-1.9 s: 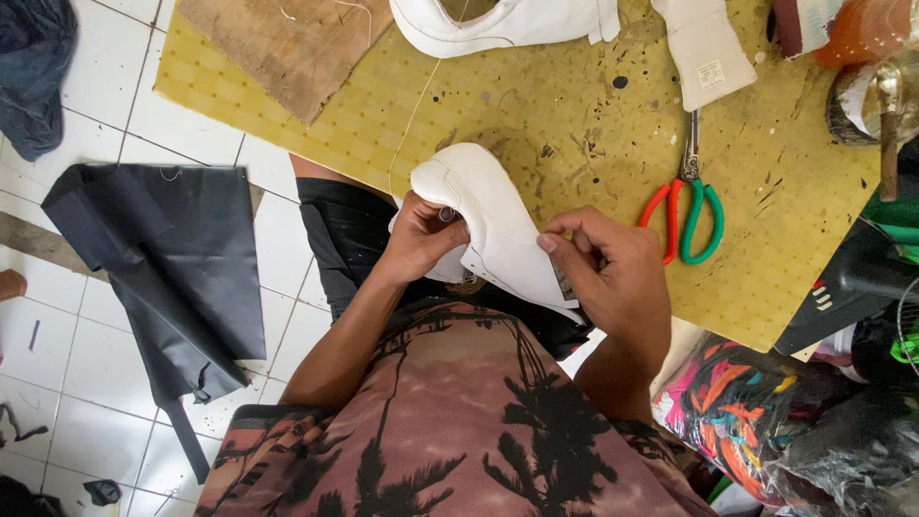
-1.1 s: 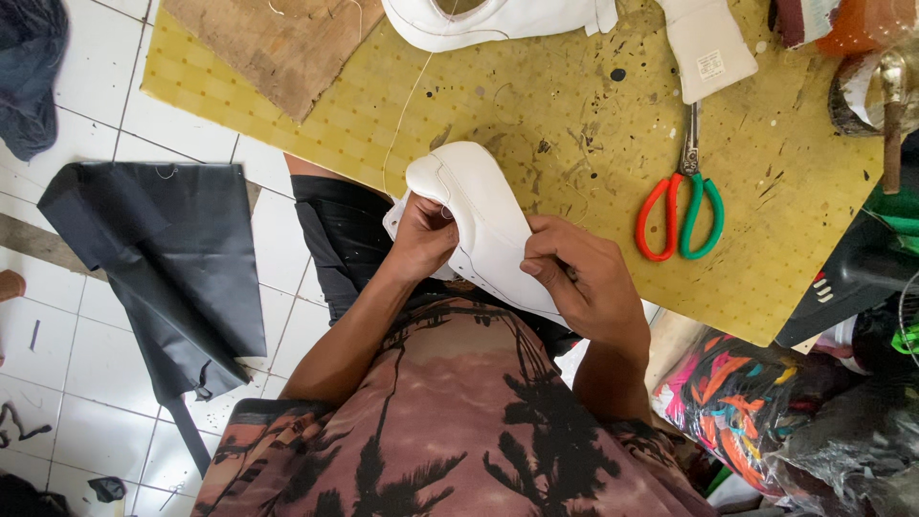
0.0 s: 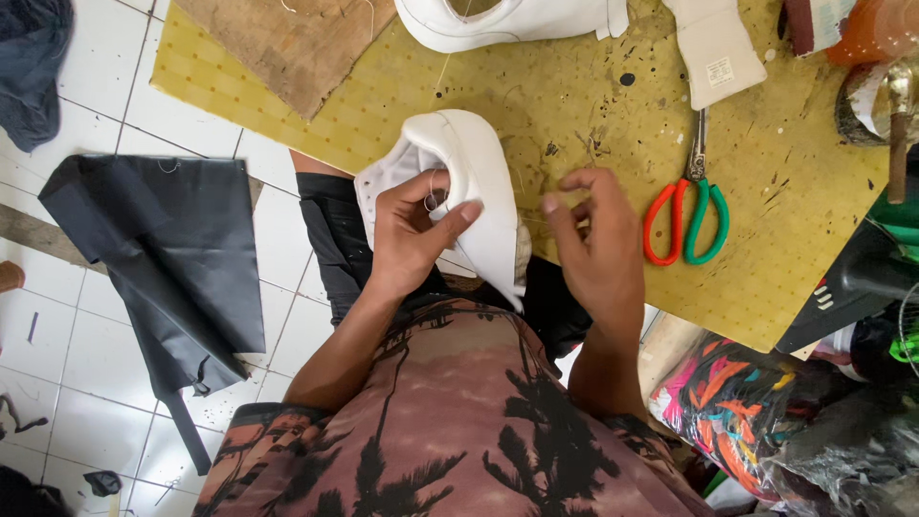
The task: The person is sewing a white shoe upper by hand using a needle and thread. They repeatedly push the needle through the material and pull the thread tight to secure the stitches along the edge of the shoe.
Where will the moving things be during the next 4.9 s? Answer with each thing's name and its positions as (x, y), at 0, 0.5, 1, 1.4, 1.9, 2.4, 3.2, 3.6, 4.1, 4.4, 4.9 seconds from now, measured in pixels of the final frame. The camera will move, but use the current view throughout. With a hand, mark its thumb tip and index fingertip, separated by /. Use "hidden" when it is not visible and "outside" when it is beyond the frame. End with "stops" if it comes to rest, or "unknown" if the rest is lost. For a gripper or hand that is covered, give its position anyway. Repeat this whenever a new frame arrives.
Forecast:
white leather shoe upper: (471, 180) (457, 167) (439, 185) (427, 181) (427, 171) (422, 159) (417, 153) (418, 152) (420, 152) (422, 153) (430, 152)
wooden-handled stitching needle: (582, 225) (537, 243) (561, 243) (592, 248) (531, 258) (535, 262) (529, 258) (530, 255) stops
white sewing thread: (432, 198) (434, 199) (431, 219) (428, 237) (415, 229) (410, 224) (403, 224) (403, 222) (404, 223) (406, 223) (421, 226)
left hand: (479, 208)/(473, 195) (474, 210)/(465, 200) (491, 297)/(473, 244) (478, 241)/(477, 218) (457, 225)/(451, 194) (454, 216)/(451, 203) (441, 212)/(444, 188) (443, 211)/(444, 189) (448, 212)/(447, 189) (451, 213)/(449, 187) (480, 220)/(472, 187)
right hand: (551, 194)/(566, 184) (546, 240)/(519, 207) (515, 250)/(541, 219) (575, 239)/(584, 183) (508, 238)/(495, 220) (516, 234)/(496, 219) (508, 228)/(483, 214) (507, 221)/(485, 209) (511, 224)/(487, 210) (513, 223)/(487, 210) (528, 215)/(494, 208)

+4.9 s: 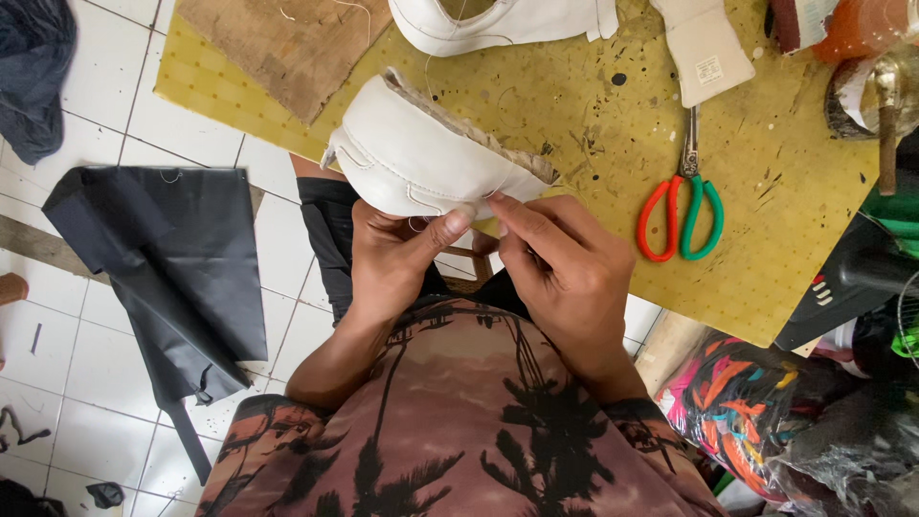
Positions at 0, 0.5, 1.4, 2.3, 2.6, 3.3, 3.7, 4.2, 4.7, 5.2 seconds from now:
white leather shoe upper: (424, 151) (445, 161) (437, 196) (438, 214) (437, 224) (448, 225) (493, 167) (481, 159) (468, 157) (469, 158)
wooden-handled stitching needle: (526, 246) (538, 238) (550, 243) (548, 244) (543, 247) (563, 275) (592, 276) (557, 234) (537, 217) (607, 271)
white sewing thread: (416, 224) (407, 173) (392, 98) (388, 106) (390, 115) (543, 245) (455, 192) (448, 181) (450, 184) (518, 207)
left hand: (474, 217)/(466, 185) (494, 229)/(489, 194) (445, 233)/(456, 195) (449, 249)/(456, 207) (448, 272)/(452, 224) (479, 287)/(478, 223) (503, 239)/(433, 208) (485, 197)/(437, 195) (485, 201)/(448, 198) (483, 201)/(449, 199)
right hand: (520, 210)/(486, 203) (520, 198)/(502, 207) (530, 224)/(520, 226) (523, 227)/(521, 232) (526, 235)/(518, 239) (575, 251)/(559, 273) (570, 279)/(552, 195) (534, 196)/(526, 187) (515, 195)/(506, 188) (577, 303)/(573, 293)

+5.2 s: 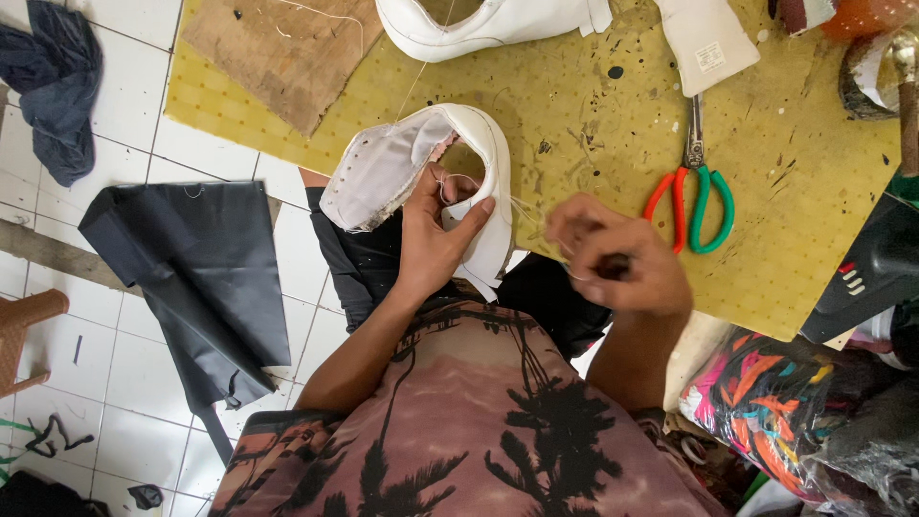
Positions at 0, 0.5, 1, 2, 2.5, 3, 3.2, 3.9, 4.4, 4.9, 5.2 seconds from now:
white leather shoe upper: (467, 158) (492, 171) (502, 183) (501, 203) (500, 202) (499, 205) (495, 208) (496, 210) (491, 213) (490, 188) (458, 171)
wooden-handled stitching needle: (609, 266) (726, 234) (561, 227) (574, 230) (578, 226) (585, 235) (582, 242) (560, 236) (556, 242) (570, 251) (578, 243)
white sewing thread: (517, 205) (569, 186) (460, 193) (542, 223) (543, 218) (556, 231) (539, 240) (540, 238) (532, 240) (543, 243) (520, 241)
left hand: (483, 200)/(449, 201) (493, 205)/(446, 224) (395, 179)/(403, 195) (487, 212)/(489, 226) (486, 208)/(492, 227) (493, 226)/(506, 222) (495, 232)/(504, 204) (497, 224)/(505, 202) (493, 227)/(478, 234) (493, 222)/(478, 241) (414, 221)/(453, 162)
right hand: (579, 299)/(576, 289) (691, 211)/(702, 212) (510, 230)/(532, 179) (542, 210)/(541, 216) (540, 201)/(541, 207) (537, 212)/(538, 202) (526, 223)/(529, 210) (532, 215)/(531, 223) (521, 220)/(525, 225) (529, 225)/(533, 228) (501, 239)/(503, 240)

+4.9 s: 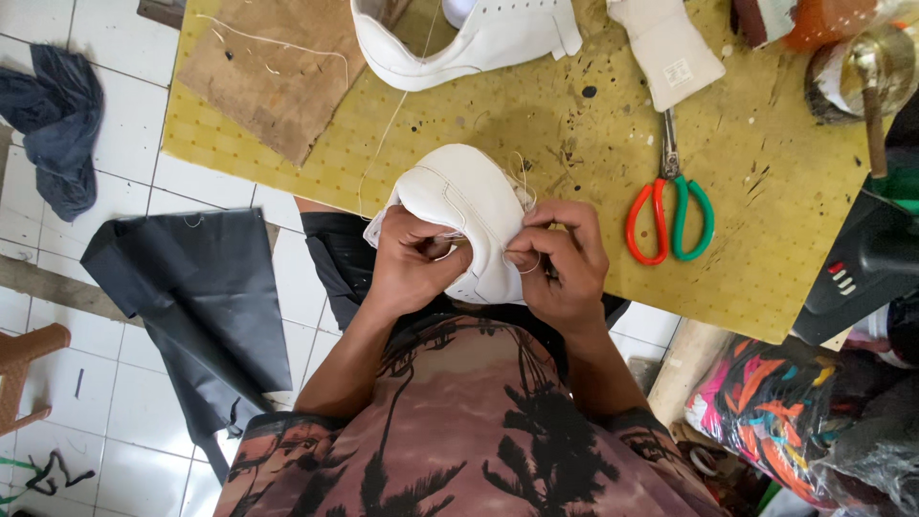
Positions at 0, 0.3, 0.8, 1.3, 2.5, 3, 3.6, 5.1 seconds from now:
white leather shoe upper: (471, 208) (438, 194) (441, 197) (517, 163) outside outside outside outside
wooden-handled stitching needle: (549, 266) (554, 258) (564, 240) (658, 172) outside outside outside (898, 48)
white sewing thread: (524, 258) (500, 257) (485, 273) (587, 195) outside outside outside outside
left hand: (477, 240)/(462, 259) (397, 242)/(434, 185) (455, 259)/(436, 267) (516, 231)/(479, 239) outside outside outside outside
right hand: (508, 242)/(513, 244) (483, 256)/(485, 257) (498, 260)/(530, 149) (577, 162)/(566, 121) outside outside outside outside

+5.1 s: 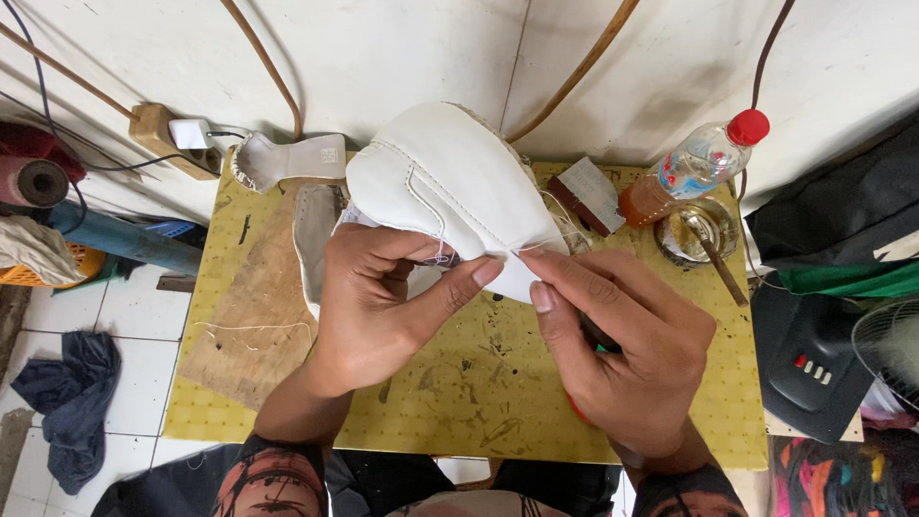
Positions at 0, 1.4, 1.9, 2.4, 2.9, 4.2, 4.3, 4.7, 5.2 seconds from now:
white leather shoe upper: (452, 187) (440, 192) (454, 219) (528, 231) (520, 305) (481, 427) (483, 418) (486, 410) (469, 400)
wooden-handled stitching needle: (586, 325) (581, 323) (583, 327) (632, 306) (598, 333) hidden hidden (496, 389) hidden
white sewing thread: (520, 250) (517, 252) (534, 271) (527, 265) (500, 310) (448, 372) (448, 374) (447, 383) (439, 402)
left hand: (500, 260)/(450, 296) (494, 256)/(439, 306) (511, 285)/(505, 274) (523, 267)/(528, 305) (514, 319)/(487, 356) (459, 381)/(457, 389) (476, 386)/(485, 396) (461, 383)/(466, 393) (466, 407)/(470, 417)
right hand: (549, 274)/(531, 259) (543, 278)/(525, 258) (561, 271)/(540, 263) (593, 279)/(587, 270) (568, 325)/(561, 321) (484, 400)/(509, 400) (490, 404)/(507, 397) (492, 392)/(502, 389) (489, 387)/(498, 385)

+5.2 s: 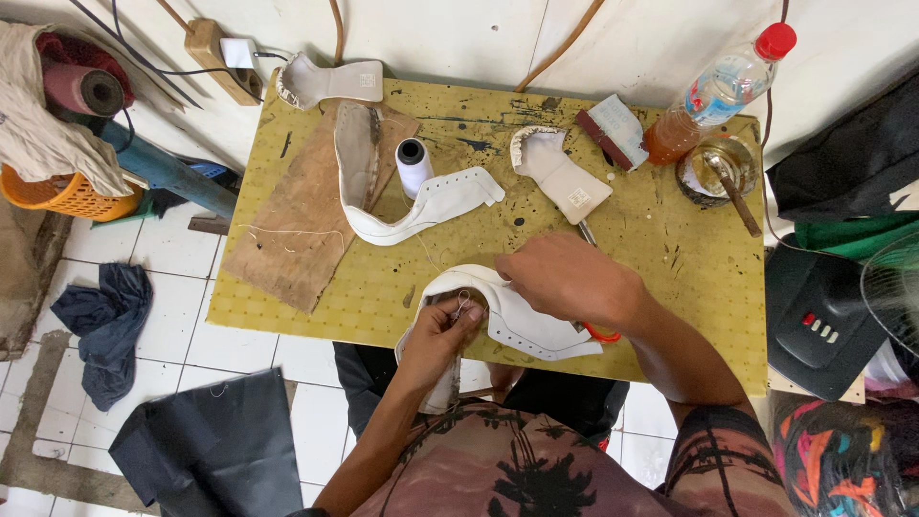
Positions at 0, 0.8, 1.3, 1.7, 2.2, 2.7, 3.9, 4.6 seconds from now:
white leather shoe upper: (491, 299) (484, 310) (475, 305) (470, 308) (463, 310) (461, 318) (453, 311) (444, 326)
wooden-handled stitching needle: hidden hidden hidden (489, 302) (517, 308) (507, 312) (498, 307) (488, 302)
white sewing thread: (462, 303) (472, 299) (465, 298) (458, 306) (441, 293) (479, 304) (423, 297) (421, 305)
left hand: (487, 309)/(490, 319) (489, 301)/(495, 297) (479, 313)/(487, 303) (466, 321)/(473, 317) (456, 305)/(456, 308) (451, 299)/(445, 318) (436, 304)/(420, 325) (426, 315)/(413, 327)
right hand: (512, 281)/(520, 282) (512, 296)/(519, 303) (510, 300)/(509, 301) (494, 301)/(501, 304) (490, 301)/(483, 299) (495, 310)/(494, 322) (471, 293)/(456, 283) (447, 303)/(445, 294)

